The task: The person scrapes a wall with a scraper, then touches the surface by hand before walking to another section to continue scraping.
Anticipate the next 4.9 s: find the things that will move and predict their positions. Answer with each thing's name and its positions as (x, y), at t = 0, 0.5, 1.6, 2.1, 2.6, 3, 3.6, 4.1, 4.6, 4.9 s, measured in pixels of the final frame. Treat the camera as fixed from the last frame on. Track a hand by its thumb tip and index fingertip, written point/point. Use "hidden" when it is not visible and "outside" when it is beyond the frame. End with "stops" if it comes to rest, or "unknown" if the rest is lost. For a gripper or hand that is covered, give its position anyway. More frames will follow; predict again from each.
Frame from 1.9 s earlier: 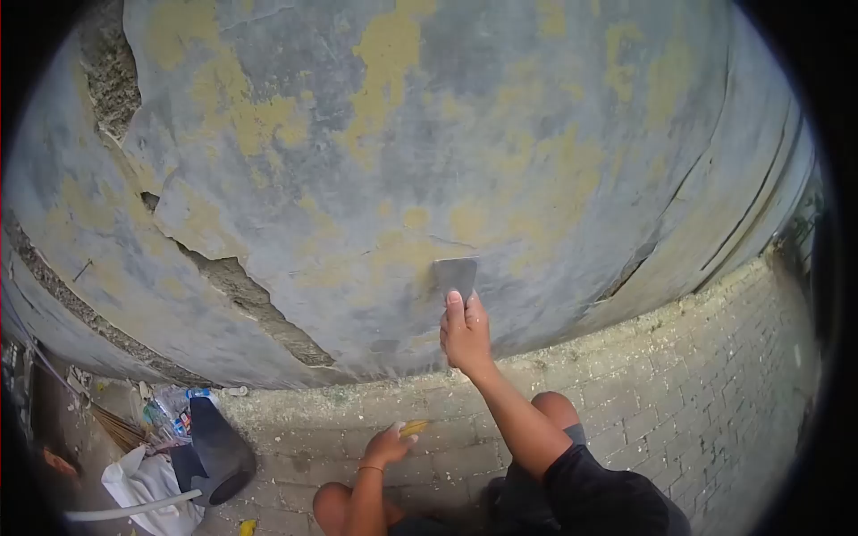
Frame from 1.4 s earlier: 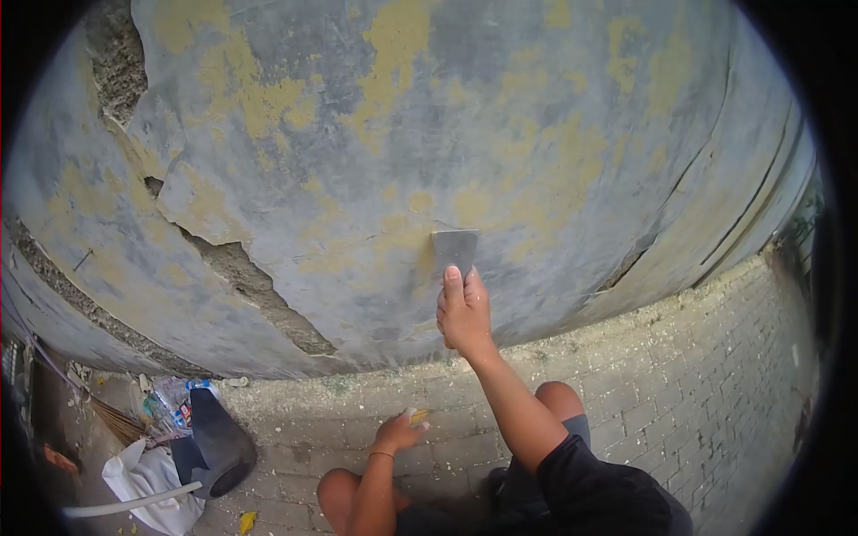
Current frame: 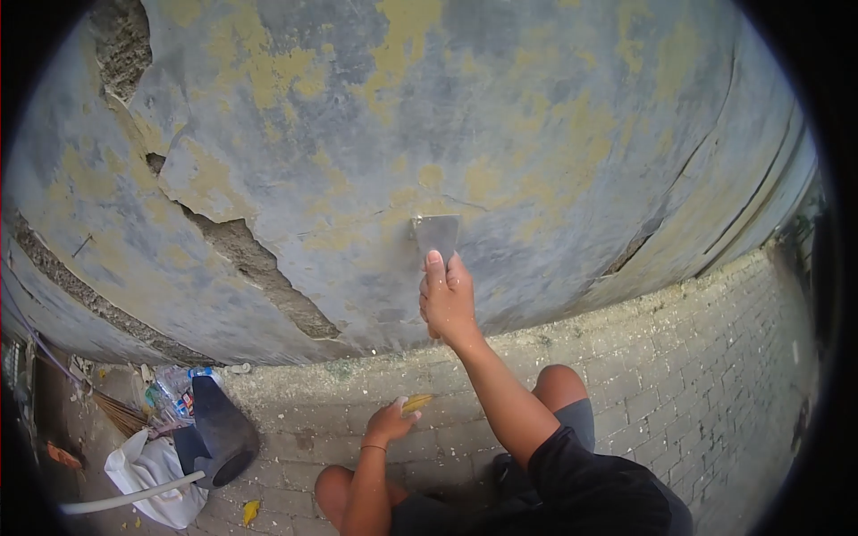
metal paint scraper: (437, 240) (456, 250) (444, 238) (469, 256) (460, 234) (460, 245) (457, 251) (461, 269) (450, 251) (454, 266)
right hand: (437, 257)/(427, 273) (449, 254)/(439, 269) (441, 255)/(431, 270) (461, 261)/(456, 279) (460, 251)/(451, 270) (459, 255)/(448, 268) (454, 266)/(444, 276) (454, 271)/(452, 285) (446, 262)/(439, 278) (451, 273)/(449, 288)

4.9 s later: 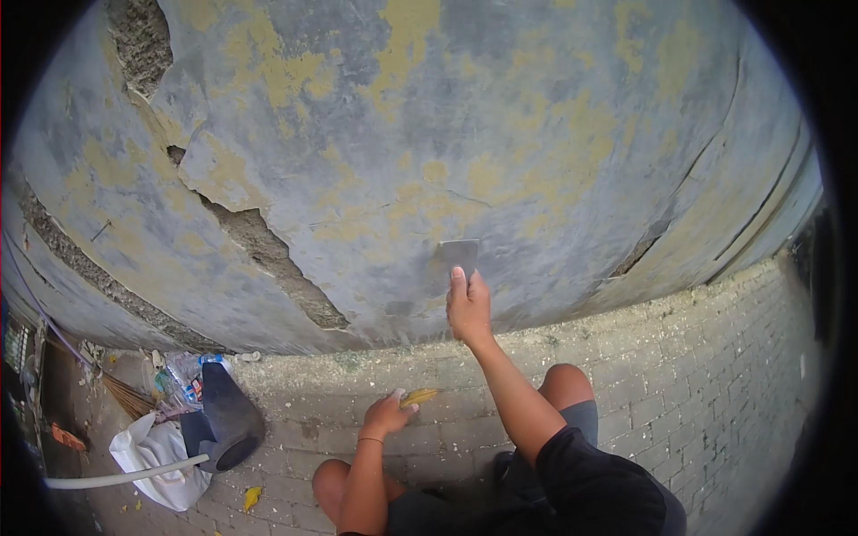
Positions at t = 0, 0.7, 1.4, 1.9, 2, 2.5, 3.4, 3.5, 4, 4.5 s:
metal paint scraper: (460, 260) (457, 257) (464, 256) (448, 243) (457, 259) (458, 265) (453, 264) (465, 277) (463, 285) (457, 278)
right hand: (456, 267)/(455, 281) (455, 268)/(447, 282) (461, 264)/(455, 274) (444, 254)/(437, 268) (453, 266)/(447, 276) (453, 272)/(450, 282) (450, 275)/(447, 282) (460, 284)/(456, 291) (460, 295)/(455, 306) (454, 284)/(453, 292)

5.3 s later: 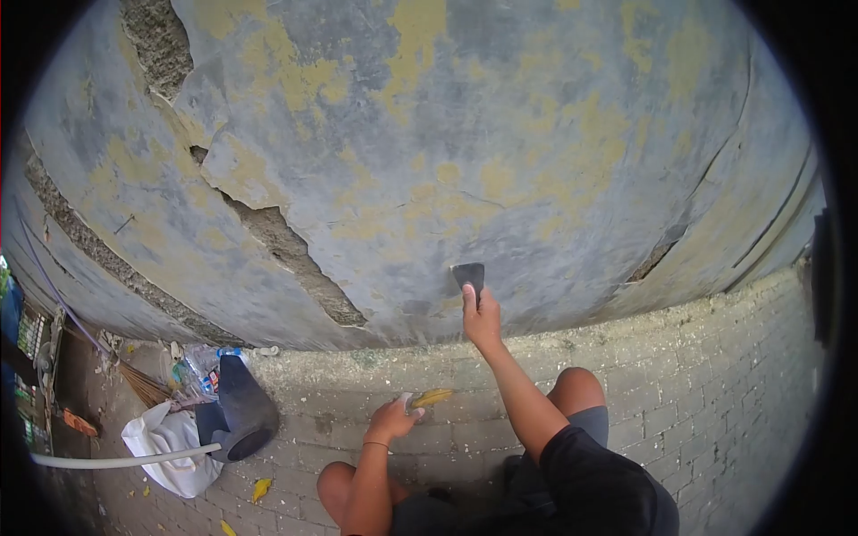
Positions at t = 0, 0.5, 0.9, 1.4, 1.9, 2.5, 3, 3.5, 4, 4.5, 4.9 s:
metal paint scraper: (471, 279) (474, 282) (476, 285) (477, 268) (473, 246) (468, 233) (479, 245) (471, 222) (475, 241) (458, 228) (451, 227)
left hand: (423, 413)/(409, 398) (426, 409)/(411, 393) (420, 409)/(405, 393) (430, 401)/(417, 385) (429, 402)/(414, 387) (426, 403)/(411, 387) (425, 396)/(412, 380) (437, 394)/(425, 376) (430, 393)/(417, 378) stops
right hand: (469, 289)/(470, 292) (468, 286)/(469, 293) (470, 286)/(470, 294) (476, 275)/(468, 282) (473, 257)/(465, 267) (467, 247)/(458, 260) (473, 248)/(465, 263) (469, 237)/(461, 254) (473, 247)/(466, 262) (457, 240)/(451, 255) (450, 242)/(445, 257)

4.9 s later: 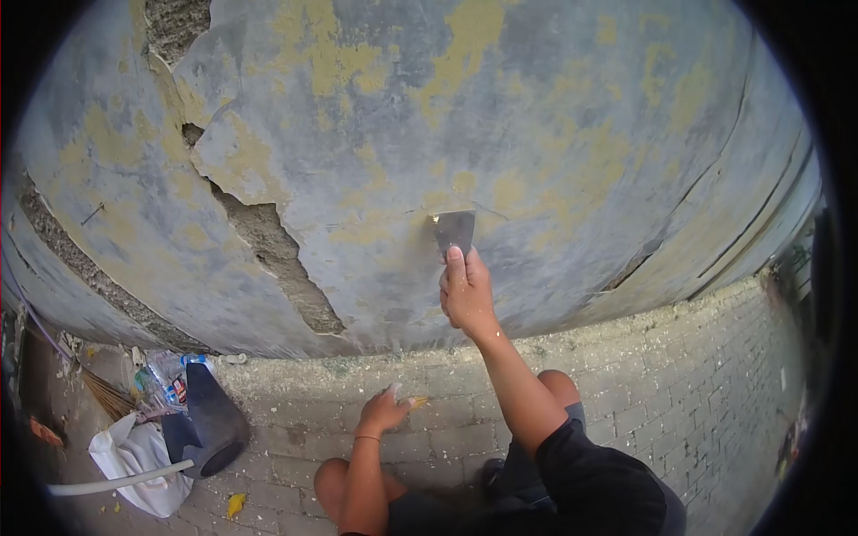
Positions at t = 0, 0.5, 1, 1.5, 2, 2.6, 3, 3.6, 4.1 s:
metal paint scraper: (454, 236) (450, 224) (463, 229) (492, 229) (477, 207) (473, 207) (473, 201) (485, 196) (466, 227)
right hand: (455, 251)/(446, 266) (449, 236)/(439, 251) (462, 240)/(452, 253) (483, 234)/(472, 249) (474, 218)/(463, 235) (471, 220)/(459, 236) (473, 218)/(462, 233) (482, 208)/(467, 224) (466, 237)/(458, 250)

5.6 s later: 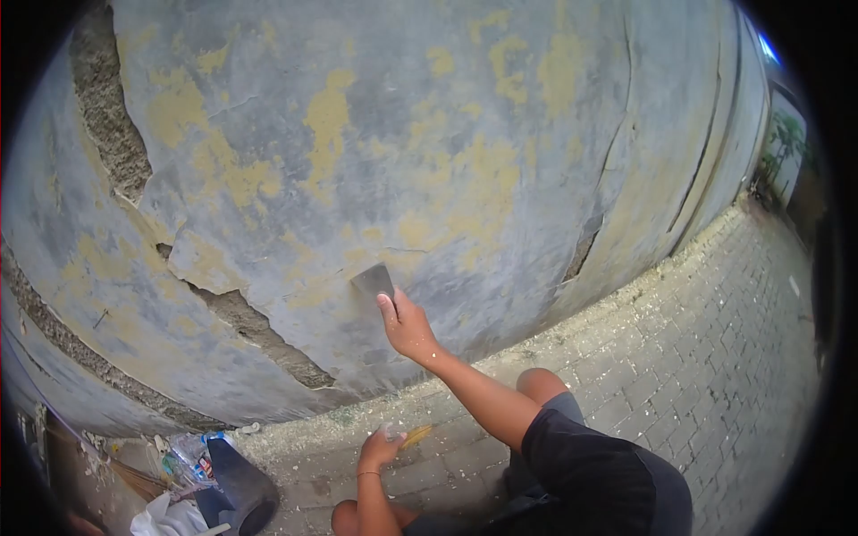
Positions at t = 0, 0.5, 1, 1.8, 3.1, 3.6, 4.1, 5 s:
metal paint scraper: (377, 285) (536, 296) (505, 326) (496, 313) (510, 306) (508, 304) (512, 294) (516, 290)
left hand: (407, 435)/(390, 424) (371, 437)/(354, 424) (228, 79)/(200, 46) (290, 10)/outside (293, 15)/outside (298, 17)/outside (285, 18)/outside (458, 249)/(460, 207)
right hand: (381, 297)/(386, 300) (534, 303)/(530, 309) (509, 329)/(506, 341) (496, 311)/(493, 319) (512, 304)/(507, 316) (509, 307)/(506, 319) (512, 293)/(507, 306) (517, 290)/(511, 303)

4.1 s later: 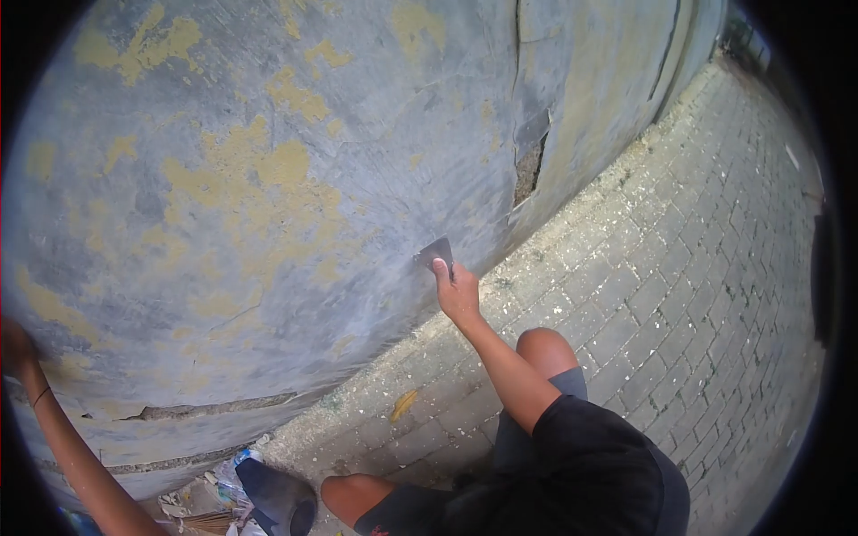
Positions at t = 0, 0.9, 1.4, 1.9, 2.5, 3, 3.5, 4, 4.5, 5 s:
metal paint scraper: (438, 256) (442, 251) (441, 259) (448, 261) (444, 259) (441, 253) (444, 250) (426, 225) (429, 215) (413, 218)
right hand: (435, 259)/(439, 270) (439, 256)/(443, 266) (436, 262)/(441, 271) (444, 265)/(446, 278) (442, 264)/(448, 275) (442, 256)/(446, 269) (441, 252)/(441, 260) (426, 235)/(425, 250) (432, 225)/(432, 235) (414, 226)/(416, 248)

